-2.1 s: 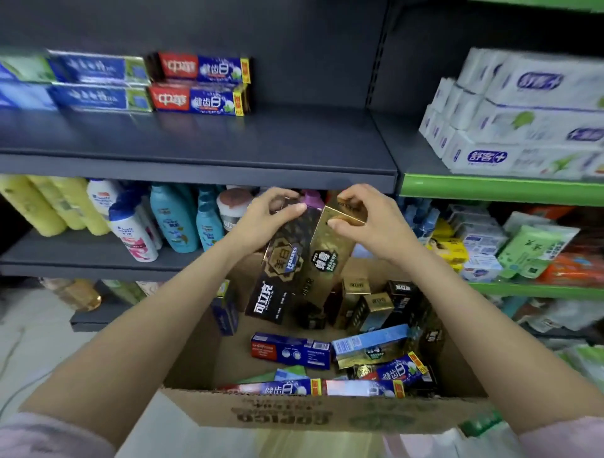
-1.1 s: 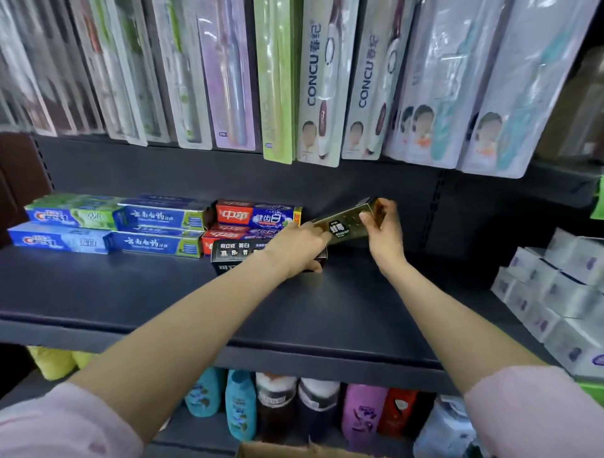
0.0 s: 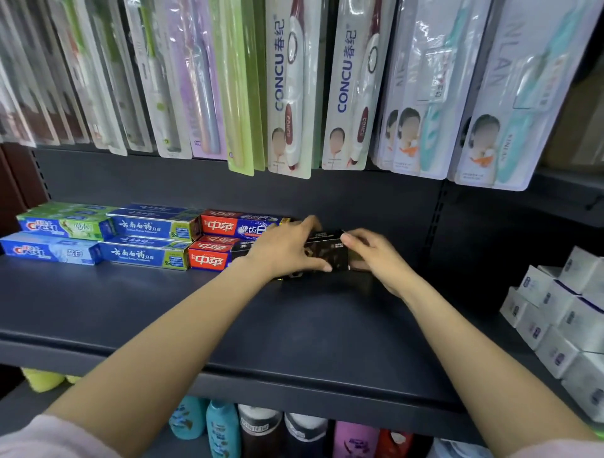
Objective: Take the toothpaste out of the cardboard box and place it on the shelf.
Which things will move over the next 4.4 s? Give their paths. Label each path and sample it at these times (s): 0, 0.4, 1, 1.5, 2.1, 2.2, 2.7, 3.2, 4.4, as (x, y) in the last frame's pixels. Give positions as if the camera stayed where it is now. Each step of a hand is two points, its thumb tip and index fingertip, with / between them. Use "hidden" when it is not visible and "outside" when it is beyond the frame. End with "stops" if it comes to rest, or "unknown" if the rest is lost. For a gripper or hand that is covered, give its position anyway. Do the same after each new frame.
black toothpaste box: (307, 253) (327, 235) (341, 228) (340, 226) (340, 236) (340, 236) (340, 236) (340, 236) hidden
black toothpaste box: outside outside outside outside outside outside outside outside (260, 244)
gold toothpaste box: outside outside outside outside outside outside outside outside (343, 251)
left hand: (332, 266)/(317, 227) (313, 245)/(307, 211) (331, 227)/(331, 201) (327, 232)/(324, 220) (367, 455)/outside outside outside outside (337, 230)/(331, 193)
right hand: (340, 236)/(336, 237) (364, 219)/(358, 217) (374, 228)/(370, 218) (368, 246)/(364, 240) outside outside outside outside (367, 233)/(381, 215)

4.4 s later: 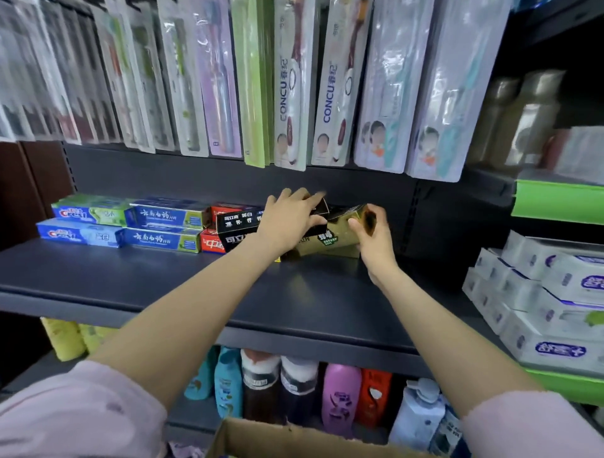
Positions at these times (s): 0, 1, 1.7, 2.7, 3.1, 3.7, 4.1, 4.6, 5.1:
black toothpaste box: (264, 222) (316, 228) (324, 226) (318, 216) stops
gold toothpaste box: (330, 233) (322, 252) (322, 252) (322, 252) (322, 252) (322, 252) (322, 252) (322, 252) hidden
gold toothpaste box: outside outside outside outside outside outside outside outside (227, 379)
black toothpaste box: outside outside outside outside outside outside outside outside (333, 324)
left hand: (325, 214)/(321, 185) (323, 199)/(314, 198) (316, 222)/(315, 204) (367, 350)/(362, 359) outside/(388, 457) outside (390, 452)/(371, 440) (278, 356)/(282, 382) (292, 245)/(282, 280)
right hand: (349, 218)/(361, 205) (345, 224)/(343, 219) (349, 237)/(345, 210) (378, 369)/(376, 370) outside outside outside (363, 396)/(371, 375) (366, 262)/(383, 252)

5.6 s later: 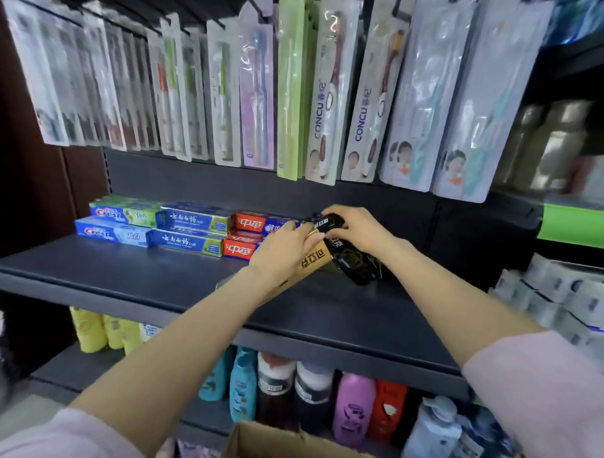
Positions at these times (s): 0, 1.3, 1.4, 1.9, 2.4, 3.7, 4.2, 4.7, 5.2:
gold toothpaste box: (293, 267) (314, 246) (322, 247) (349, 230) (339, 244) (349, 245) stops
black toothpaste box: (347, 250) (339, 272) stops
left hand: (320, 234)/(311, 227) (312, 222)/(303, 223) (304, 254)/(304, 237) (331, 248)/(324, 239) (311, 253)/(321, 223) outside outside outside outside
right hand: (326, 236)/(322, 213) (349, 245)/(350, 226) (357, 247)/(359, 228) (353, 214)/(358, 204) (344, 245)/(335, 222) outside outside outside outside

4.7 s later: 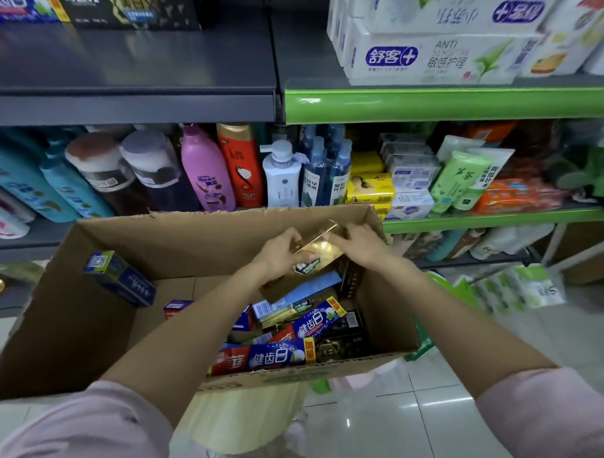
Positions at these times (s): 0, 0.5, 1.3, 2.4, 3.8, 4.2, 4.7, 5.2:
gold toothpaste box: (310, 259) (282, 244) (153, 126) outside outside outside stops
gold toothpaste box: (351, 279) (312, 250) (200, 169) (117, 19) (131, 24) stops
light blue Crest toothpaste box: (296, 295) (296, 295) (296, 295) (296, 295) (296, 295) (296, 295) (296, 295) (260, 283)
left hand: (317, 256)/(302, 246) (288, 249)/(275, 235) (149, 123)/(119, 93) outside outside (163, 146)/(164, 151) (248, 281)/(241, 285) (221, 322)/(232, 305)
right hand: (321, 235)/(336, 232) (342, 254)/(344, 228) (228, 119)/(228, 114) outside outside (185, 154)/(185, 154) (291, 281)/(286, 268) (263, 293)/(263, 277)

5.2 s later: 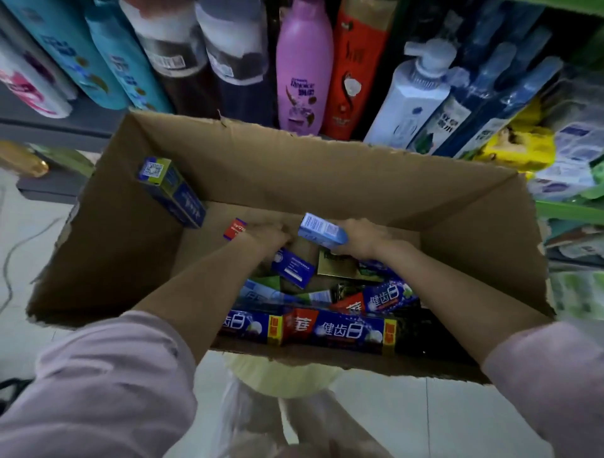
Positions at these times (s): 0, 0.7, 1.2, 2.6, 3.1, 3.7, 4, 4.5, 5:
red and blue toothpaste box: (276, 255) (236, 214) outside hidden hidden hidden hidden hidden outside
light blue Crest toothpaste box: (324, 232) (290, 230) outside outside outside outside stops
left hand: (274, 264)/(286, 247) (249, 231)/(234, 182) outside unknown
right hand: (330, 247)/(330, 227) (262, 208)/(263, 199) outside outside outside unknown

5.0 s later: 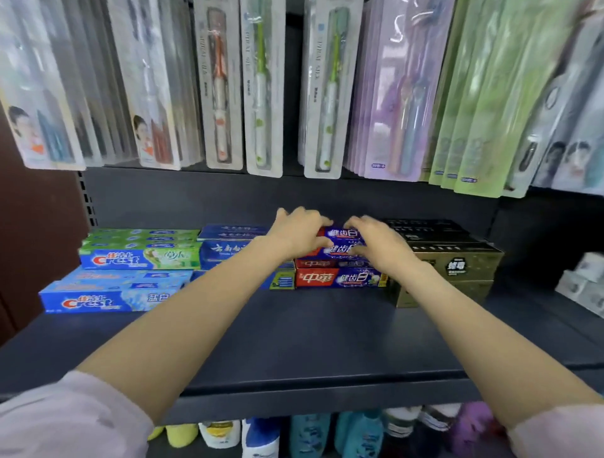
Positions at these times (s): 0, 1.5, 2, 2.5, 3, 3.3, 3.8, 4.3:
gold toothpaste box: outside outside outside outside outside outside outside (532, 319)
blue and green toothpaste box: outside outside outside outside outside outside outside (491, 405)
left hand: (331, 240)/(333, 215) (451, 454)/outside outside outside outside outside outside (519, 368)/(461, 376)
right hand: (350, 249)/(345, 224) (484, 431)/(476, 431) outside outside outside outside outside/(547, 445) (521, 333)/(499, 296)

